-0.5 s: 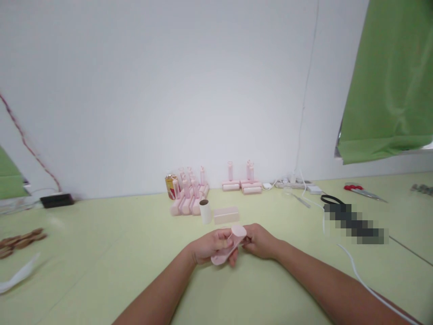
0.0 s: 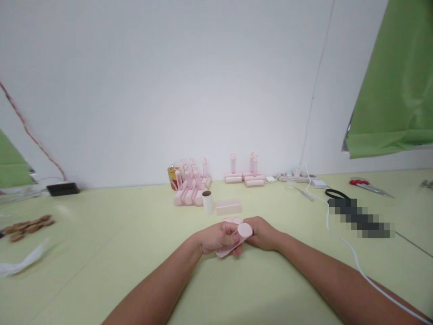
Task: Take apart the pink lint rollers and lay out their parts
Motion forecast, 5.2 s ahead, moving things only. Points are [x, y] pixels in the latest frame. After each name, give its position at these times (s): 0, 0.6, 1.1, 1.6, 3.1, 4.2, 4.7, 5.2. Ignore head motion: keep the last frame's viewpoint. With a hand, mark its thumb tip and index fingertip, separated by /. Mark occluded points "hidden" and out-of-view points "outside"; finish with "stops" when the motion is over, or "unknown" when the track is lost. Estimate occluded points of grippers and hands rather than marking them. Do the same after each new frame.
pink lint roller head frame: [234, 240] [248, 236] [257, 249] [261, 261] [232, 212] stops
translucent pink handle tube: hidden hidden [250, 223] [259, 206] [251, 215] [261, 203] stops
left hand: [241, 240]/[242, 245] [253, 239]/[244, 246] [263, 251]/[261, 258] [268, 268]/[268, 270] [224, 212]/[225, 207] [256, 242]/[252, 229] [254, 242]/[246, 226] [249, 240]/[245, 225]
right hand: [247, 238]/[243, 238] [244, 236]/[249, 238] [245, 232]/[247, 231] [250, 218]/[249, 216] [247, 220]/[246, 219] [251, 213]/[247, 201] [250, 218]/[243, 202] unknown

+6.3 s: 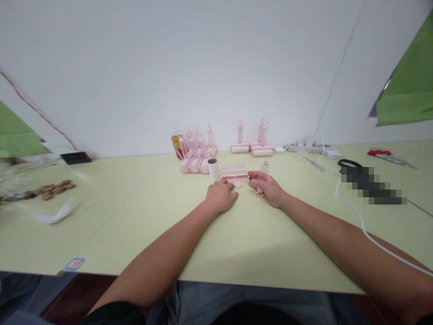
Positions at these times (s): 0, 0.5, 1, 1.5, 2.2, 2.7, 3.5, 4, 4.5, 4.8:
translucent pink handle tube: [265, 170] [265, 170] [266, 170] [254, 181] [248, 192] stops
left hand: [238, 193]/[234, 188] [245, 197]/[239, 187] [243, 195]/[238, 186] [240, 186]/[239, 178] [243, 183]/[239, 187] [252, 193]/[246, 192] [253, 194]/[249, 191] [254, 195]/[252, 192] [255, 194]/[253, 195] [256, 194]/[255, 200]

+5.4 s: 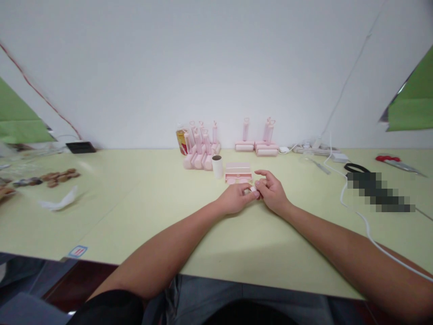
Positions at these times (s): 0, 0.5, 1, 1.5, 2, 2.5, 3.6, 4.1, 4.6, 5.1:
translucent pink handle tube: [249, 190] [244, 184] [240, 188] [235, 176] [235, 176] [244, 183] [236, 174] [213, 168] stops
pink heart-shaped handle cap: [255, 188] [255, 183] [251, 186] [249, 189] [248, 191] [247, 194] hidden hidden hidden hidden
left hand: [259, 193]/[257, 197] [243, 192]/[247, 180] [238, 192]/[245, 188] [235, 183]/[240, 174] [242, 179]/[239, 163] [247, 186]/[251, 175] [237, 193]/[239, 193] [215, 185]/[217, 183] [218, 184]/[220, 174] [217, 183]/[220, 175]
right hand: [256, 182]/[255, 175] [254, 184]/[256, 179] [253, 188]/[253, 189] [252, 191]/[250, 190] [251, 192]/[248, 193] [250, 193]/[247, 193] [250, 197]/[245, 196] stops

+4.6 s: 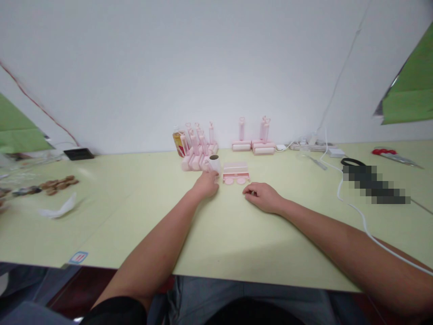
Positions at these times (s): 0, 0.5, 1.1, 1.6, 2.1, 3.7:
translucent pink handle tube: [207, 169] [207, 169] [204, 172] [206, 178] [207, 175] [215, 169]
left hand: [216, 185]/[218, 175] [215, 184]/[217, 176] [224, 185]/[219, 175] [205, 173]/[205, 177] [207, 176]/[207, 172] [221, 182]/[219, 168]

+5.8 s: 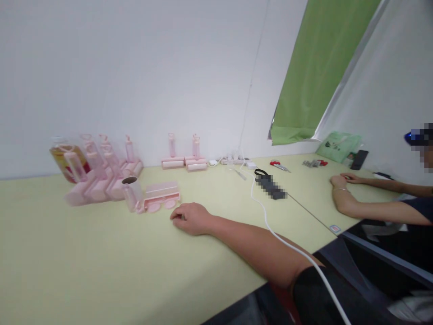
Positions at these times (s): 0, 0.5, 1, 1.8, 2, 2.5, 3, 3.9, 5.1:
pink lint roller with heart handle: [197, 164] [197, 164] [191, 168] [201, 180] [194, 191] [175, 233] [157, 217] [144, 211] [169, 217]
translucent pink roller cover: hidden hidden hidden hidden hidden [182, 242] [177, 210] [199, 191] [190, 193]
white adhesive roll: hidden hidden hidden hidden hidden hidden [173, 214] [159, 207] [181, 215]
right hand: [175, 222]/[172, 222] [176, 222]/[172, 222] [186, 174]/[187, 165] [198, 178]/[200, 175] [193, 186]/[193, 187] [178, 230]/[164, 220] [173, 223]/[173, 203] [208, 195]/[201, 184] [174, 206]/[172, 204]

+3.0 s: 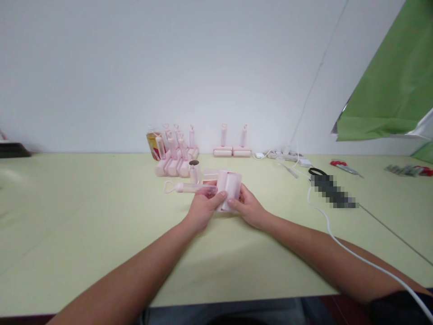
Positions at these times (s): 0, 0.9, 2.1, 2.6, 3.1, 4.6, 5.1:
pink lint roller with heart handle: [221, 190] [210, 184] [227, 193] [234, 211] [229, 214] [227, 217] [228, 218]
translucent pink roller cover: [234, 188] [246, 176] stops
white adhesive roll: [230, 191] [218, 183] [235, 193] [236, 200] [233, 203] [230, 204] [230, 204]
left hand: [228, 193]/[226, 184] [217, 183]/[214, 185] [230, 202]/[228, 196] [227, 192]/[229, 189] [226, 195]/[219, 197] [229, 197]/[214, 202] [225, 197]/[214, 203]
right hand: [231, 198]/[228, 182] [254, 181]/[248, 170] [230, 185]/[227, 183] [232, 197]/[228, 195] [228, 205]/[224, 195] [227, 207]/[222, 200] [225, 205]/[222, 202]

